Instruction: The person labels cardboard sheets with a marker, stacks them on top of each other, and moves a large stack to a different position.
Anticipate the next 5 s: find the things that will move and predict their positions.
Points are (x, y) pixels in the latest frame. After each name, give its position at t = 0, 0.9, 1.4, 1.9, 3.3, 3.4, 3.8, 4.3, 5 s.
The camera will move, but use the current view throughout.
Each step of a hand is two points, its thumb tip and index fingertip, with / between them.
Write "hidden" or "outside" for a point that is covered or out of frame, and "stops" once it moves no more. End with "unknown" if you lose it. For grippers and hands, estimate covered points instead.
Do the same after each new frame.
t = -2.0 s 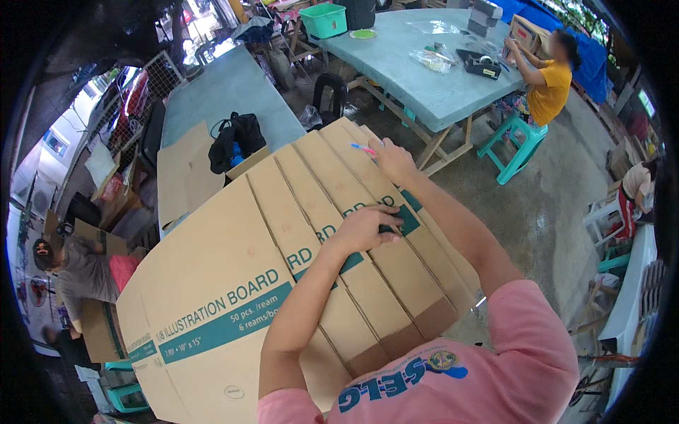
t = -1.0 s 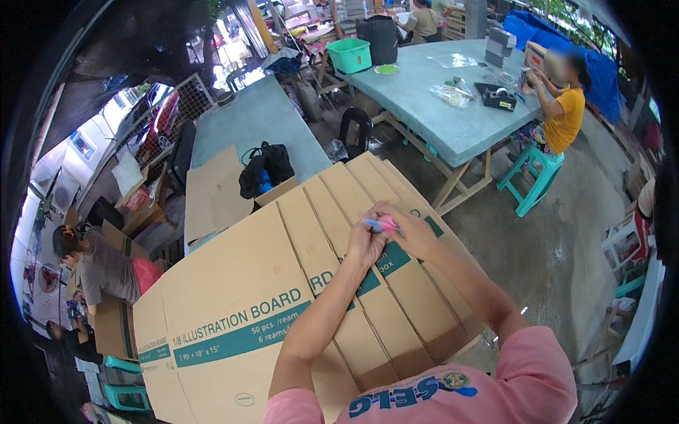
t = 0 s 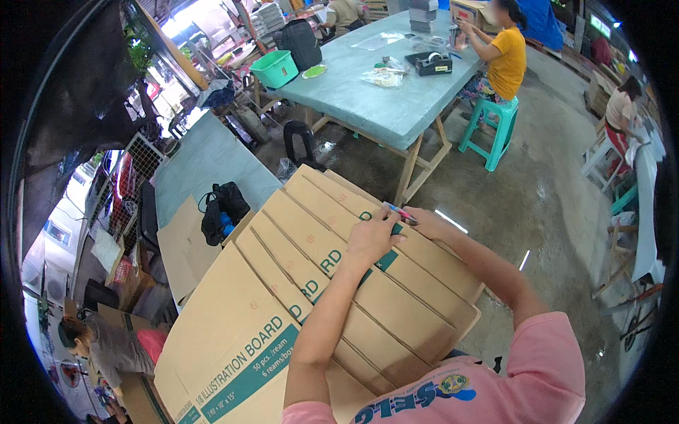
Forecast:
blue and pink pen: (403, 213) (329, 228) (353, 195) (354, 208) (273, 235) (273, 242) (310, 261) (241, 361) (279, 312)
small round stamp: hidden (320, 228) (331, 207) (338, 213) (275, 245) (275, 246) (293, 242) (317, 248) (366, 262)
left hand: (401, 239)/(394, 218) (315, 217)/(321, 204) (300, 218)/(306, 208) (326, 263)/(328, 254) (262, 241)/(273, 230) (265, 240)/(274, 230) (285, 229)/(292, 221) (321, 241)/(323, 238) (377, 257)/(377, 253)
right hand: (397, 225)/(402, 219) (330, 232)/(325, 215) (339, 204)/(336, 198) (353, 196)/(339, 201) (278, 242)/(271, 231) (280, 245)/(268, 234) (282, 262)/(279, 255) (235, 355)/(222, 346) (276, 306)/(268, 296)

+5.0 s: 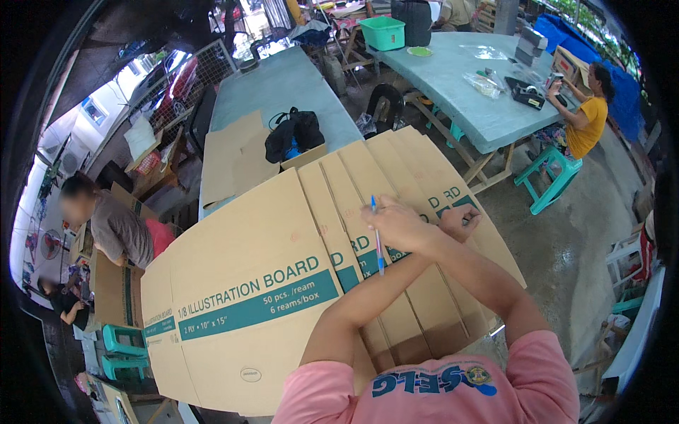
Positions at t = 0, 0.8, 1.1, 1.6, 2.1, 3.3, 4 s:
blue and pink pen: (378, 235) (445, 185) (423, 139) (323, 219) (320, 202) (317, 213) (322, 211)
left hand: (479, 219)/(477, 217) (479, 225)/(477, 221) (478, 230)/(475, 227) (416, 337)/(422, 323) (341, 297)/(321, 257) stops
right hand: (379, 227)/(373, 216) (442, 179)/(443, 180) (400, 139)/(392, 154) (293, 218)/(294, 237) (291, 204)/(303, 213) (298, 219)/(306, 222) (300, 216)/(309, 218)

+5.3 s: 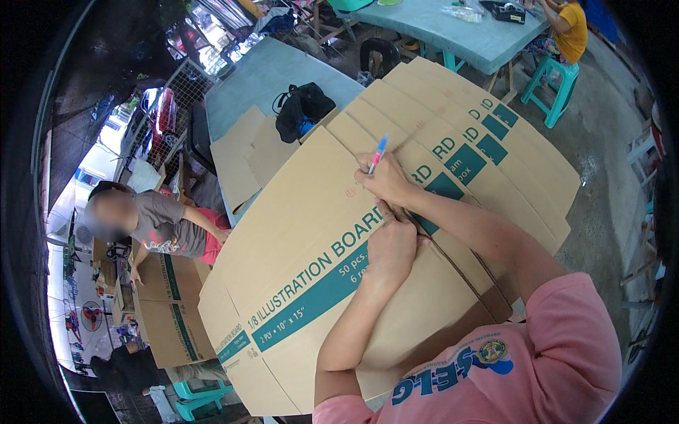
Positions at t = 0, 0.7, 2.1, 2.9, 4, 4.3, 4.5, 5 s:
blue and pink pen: (377, 157) (380, 157) (399, 138) (398, 140) (406, 142) stops
left hand: (425, 240)/(387, 200) (426, 240)/(389, 202) (441, 232)/(406, 179) stops
right hand: (358, 170)/(367, 170) (360, 168)/(370, 168) (380, 147)/(391, 149) (380, 146)/(391, 147) (388, 153)/(401, 156) (388, 152)/(402, 155) stops

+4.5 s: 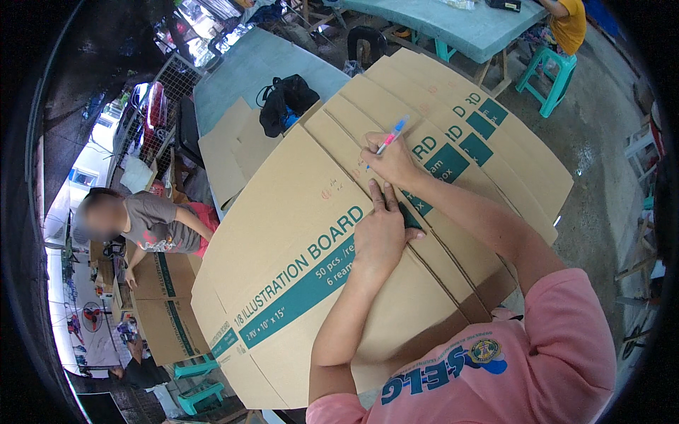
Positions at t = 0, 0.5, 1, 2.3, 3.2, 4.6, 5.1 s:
blue and pink pen: (386, 142) (388, 139) (411, 115) (400, 117) (407, 126) (434, 97) (423, 99)
bundle of flattened printed cardboard boxes: (315, 251) (315, 251) (315, 251) (315, 251) (315, 251) (318, 246) (329, 242)
left hand: (421, 234)/(383, 183) (422, 235)/(383, 182) (419, 235)/(391, 180) (420, 238)/(390, 181) (419, 238)/(390, 180) (429, 231)/(406, 162) (434, 230)/(405, 162)
right hand: (365, 151)/(378, 154) (369, 148)/(381, 151) (382, 123)/(392, 128) (381, 123)/(392, 125) (386, 134)/(399, 137) (404, 102)/(411, 107) (403, 103)/(414, 107)

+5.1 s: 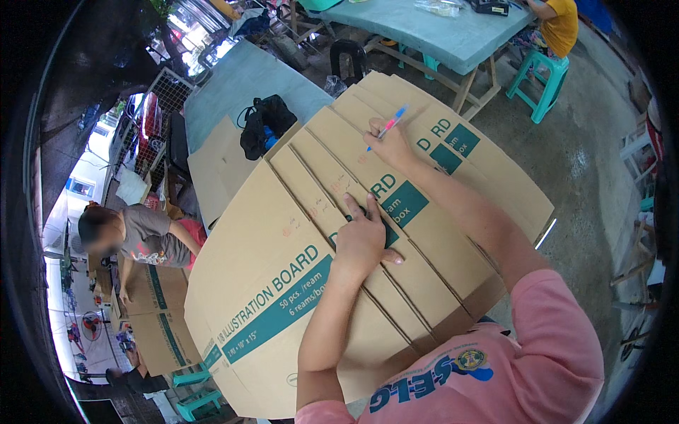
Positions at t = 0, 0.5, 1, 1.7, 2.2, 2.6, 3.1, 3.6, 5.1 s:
blue and pink pen: (387, 127) (386, 129) (390, 128) (389, 128) (397, 135) (393, 135) (389, 136) (392, 135) (396, 180)
bundle of flattened printed cardboard boxes: (292, 276) (292, 272) (292, 272) (292, 272) (292, 272) (292, 272) (292, 272) (292, 272) (322, 248)
left hand: (393, 265)/(365, 197) (417, 245)/(390, 184) (422, 245)/(399, 186) unknown
right hand: (366, 133)/(379, 137) (367, 134)/(379, 137) (372, 134)/(381, 136) (372, 132)/(381, 135) (375, 140)/(385, 143) (373, 142)/(385, 147) (370, 145)/(381, 146) (372, 141)/(382, 142) (381, 178)/(401, 160)

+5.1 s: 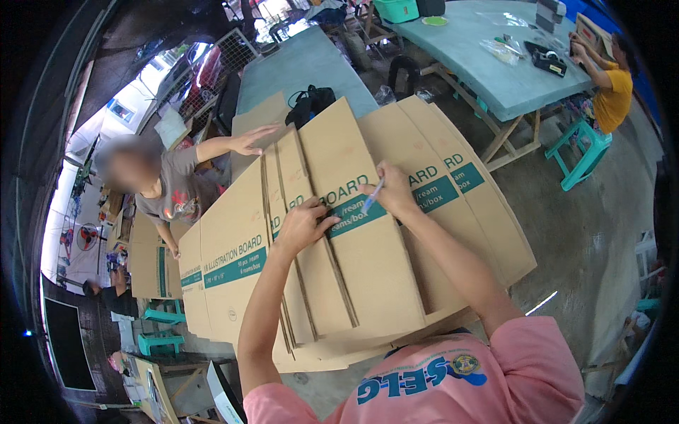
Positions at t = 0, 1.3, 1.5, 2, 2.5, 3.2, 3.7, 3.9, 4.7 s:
blue and pink pen: (373, 195) (423, 200) (456, 164) (424, 138) (421, 140) (422, 140) (410, 129) (405, 130) (399, 136)
bundle of flattened printed cardboard boxes: (286, 228) (190, 169) stops
flattened printed cardboard box: (430, 196) (430, 196) (430, 196) (430, 196) (430, 196) (430, 196) (319, 211) stops
left hand: (336, 220)/(323, 217) (410, 204)/(414, 162) (408, 204)/(413, 162) (412, 204)/(407, 168) (412, 205)/(407, 171) (410, 204)/(405, 170) (400, 197)/(388, 163) stops
right hand: (361, 190)/(384, 179) (417, 173)/(425, 171) (431, 143)/(425, 151) (400, 135)/(410, 143) (400, 136)/(409, 144) (403, 136)/(411, 143) (390, 127)/(398, 135) (385, 127)/(393, 135) (383, 136)/(391, 142)

